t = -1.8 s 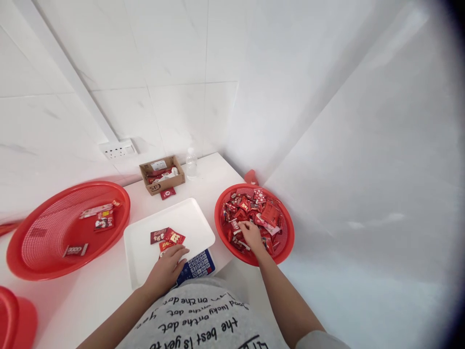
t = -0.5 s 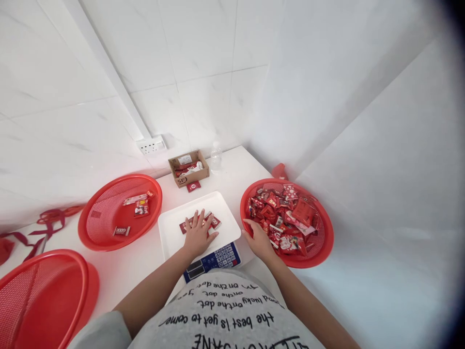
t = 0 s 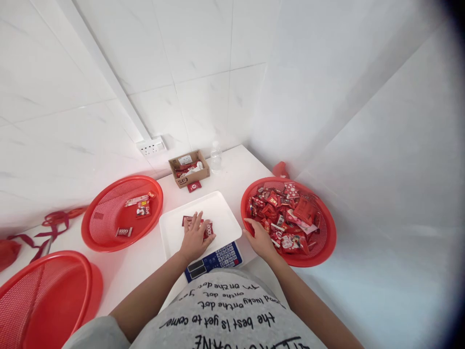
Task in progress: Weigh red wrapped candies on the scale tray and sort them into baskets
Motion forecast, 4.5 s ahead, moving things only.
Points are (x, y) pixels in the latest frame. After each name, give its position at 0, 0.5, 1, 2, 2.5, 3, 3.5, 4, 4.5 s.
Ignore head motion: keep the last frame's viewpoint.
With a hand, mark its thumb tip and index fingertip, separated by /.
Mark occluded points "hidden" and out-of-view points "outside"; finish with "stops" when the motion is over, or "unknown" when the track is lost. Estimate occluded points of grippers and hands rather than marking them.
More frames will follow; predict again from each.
red candy with white dots: hidden hidden hidden hidden (218, 223) (218, 223) (223, 224) (217, 232) (207, 241)
left hand: (214, 234)/(210, 222) (212, 236)/(210, 218) (208, 245)/(206, 226) (204, 248)/(202, 231) (199, 244)/(190, 226) (215, 223)/(203, 210) (222, 227)/(215, 210) (220, 230)/(217, 212) (210, 239)/(209, 220)
right hand: (246, 229)/(244, 219) (247, 228)/(246, 218) (249, 214)/(247, 207) (261, 215)/(258, 208) (236, 233)/(230, 222) (243, 232)/(244, 218) stops

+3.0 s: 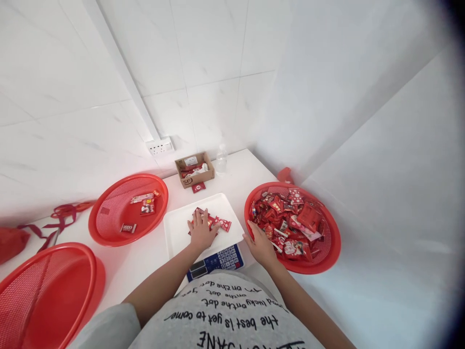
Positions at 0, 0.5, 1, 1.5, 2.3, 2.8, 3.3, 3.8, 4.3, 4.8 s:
red plastic mesh basket: (129, 208) (129, 208) (129, 208) (129, 208) (129, 208) (129, 208) (129, 208) (129, 208) (125, 226) (122, 242)
red candy with white dots: (224, 224) (226, 225) (220, 233) (210, 241) hidden hidden hidden (200, 243) stops
left hand: (218, 223)/(206, 210) (225, 228)/(219, 211) (223, 231)/(221, 214) (213, 240)/(212, 220) (214, 226)/(211, 216) (215, 237)/(214, 223) (209, 233)/(205, 217) (124, 237)/(108, 235) unknown

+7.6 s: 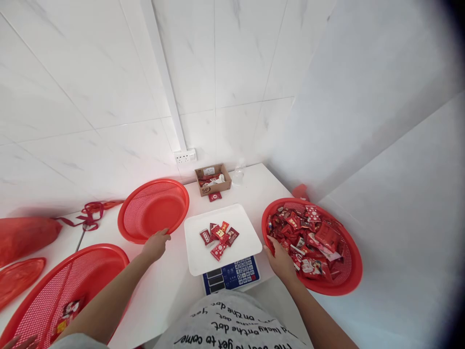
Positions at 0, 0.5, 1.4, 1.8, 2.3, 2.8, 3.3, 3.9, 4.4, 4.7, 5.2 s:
red candy with white dots: (218, 250) (220, 245) (183, 222) (169, 214) stops
left hand: (161, 241)/(171, 239) (225, 254)/(220, 227) (186, 213)/(186, 205) (215, 230)/(213, 216) (222, 240)/(231, 238) (178, 217)/(182, 210) (198, 246)/(201, 236) (199, 260)/(201, 249) (196, 256)/(196, 246) (204, 249)/(204, 239) (214, 242)/(214, 233)
right hand: (267, 246)/(267, 236) (267, 246)/(267, 236) (266, 246)/(267, 236) (266, 246)/(268, 236) (267, 246)/(267, 236) (266, 246)/(267, 236) (265, 246)/(268, 235) (268, 258)/(272, 244) unknown

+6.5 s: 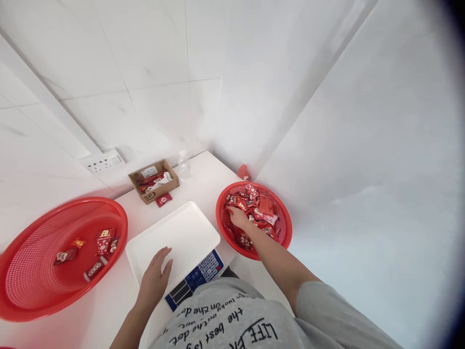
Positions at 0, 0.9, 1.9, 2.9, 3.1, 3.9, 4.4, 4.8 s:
orange-red wrapped candy: hidden hidden (240, 221) (146, 256) stops
dark red wrapped candy: hidden hidden (237, 213) (163, 237) stops
left hand: (170, 260)/(171, 250) (166, 264)/(168, 254) (169, 265)/(171, 257) (177, 266)/(173, 249) (179, 269)/(173, 252) stops
right hand: (229, 215)/(225, 207) (226, 222)/(222, 215) (241, 213)/(237, 212) (198, 235)/(198, 221) (225, 224)/(225, 215) (247, 231)/(245, 225) (250, 232)/(249, 228) (245, 228)/(248, 228)

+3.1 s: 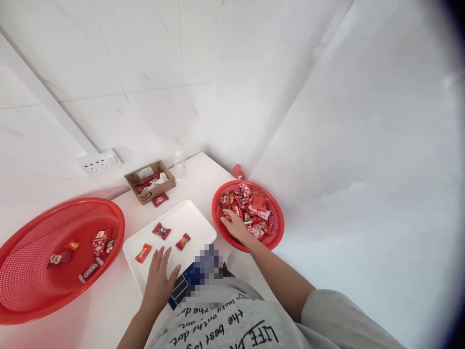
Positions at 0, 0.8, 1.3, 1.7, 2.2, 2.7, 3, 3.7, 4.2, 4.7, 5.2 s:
dark red rectangular candy packet: hidden hidden hidden hidden (241, 212) (189, 236) stops
left hand: (176, 264)/(171, 248) (175, 265)/(172, 251) (176, 265)/(174, 251) (177, 266)/(174, 252) (176, 268)/(174, 254) (169, 273)/(168, 259) (172, 270)/(171, 256) stops
right hand: (221, 219)/(220, 211) (242, 227)/(240, 221) (244, 226)/(244, 224) (240, 224)/(243, 224) (236, 214)/(240, 218) (225, 227)/(222, 227) (242, 243)/(239, 244) (233, 238)/(243, 221) unknown

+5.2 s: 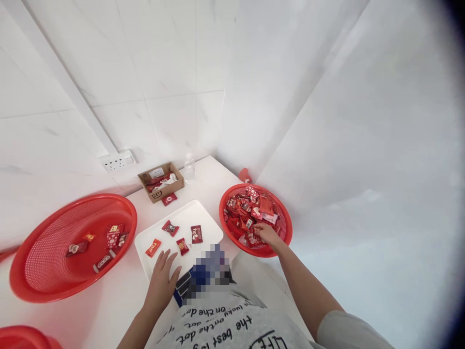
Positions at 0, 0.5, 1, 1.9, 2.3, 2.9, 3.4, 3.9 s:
right hand: (255, 232)/(250, 226) (197, 238)/(194, 227) (229, 237)/(230, 226) (234, 241)/(237, 230) stops

